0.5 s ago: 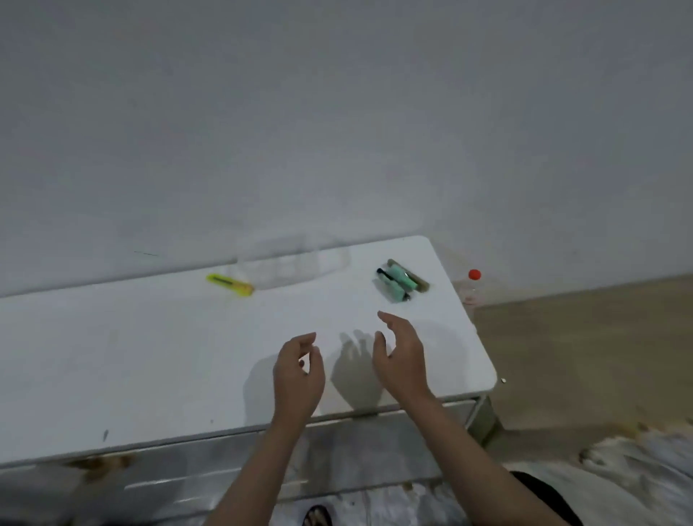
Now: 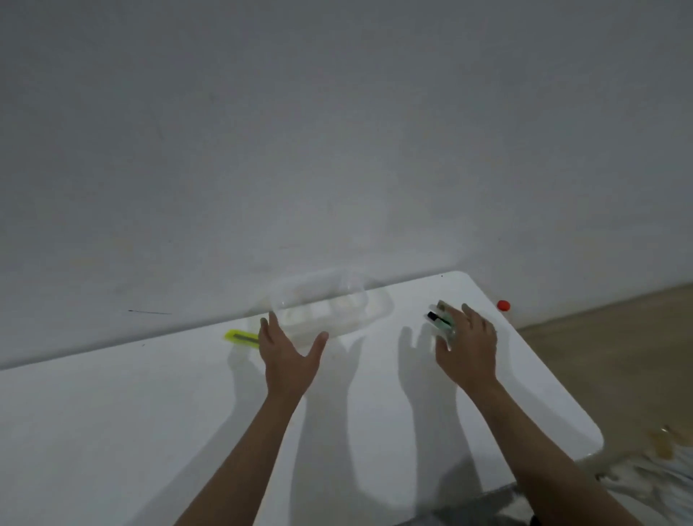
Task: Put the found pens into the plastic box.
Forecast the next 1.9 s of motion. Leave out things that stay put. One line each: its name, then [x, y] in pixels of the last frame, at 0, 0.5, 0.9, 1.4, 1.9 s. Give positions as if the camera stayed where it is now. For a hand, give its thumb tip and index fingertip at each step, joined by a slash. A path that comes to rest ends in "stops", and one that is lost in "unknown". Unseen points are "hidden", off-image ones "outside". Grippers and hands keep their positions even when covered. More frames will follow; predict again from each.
bunch of green pens: [443, 320] [457, 327] [456, 327] [413, 292] [323, 300]
left hand: [325, 334]/[271, 316] [325, 316]/[274, 303] stops
right hand: [440, 341]/[445, 308] [445, 344]/[450, 317] [444, 347]/[450, 328] [404, 308]/[405, 286] [326, 305]/[315, 294]

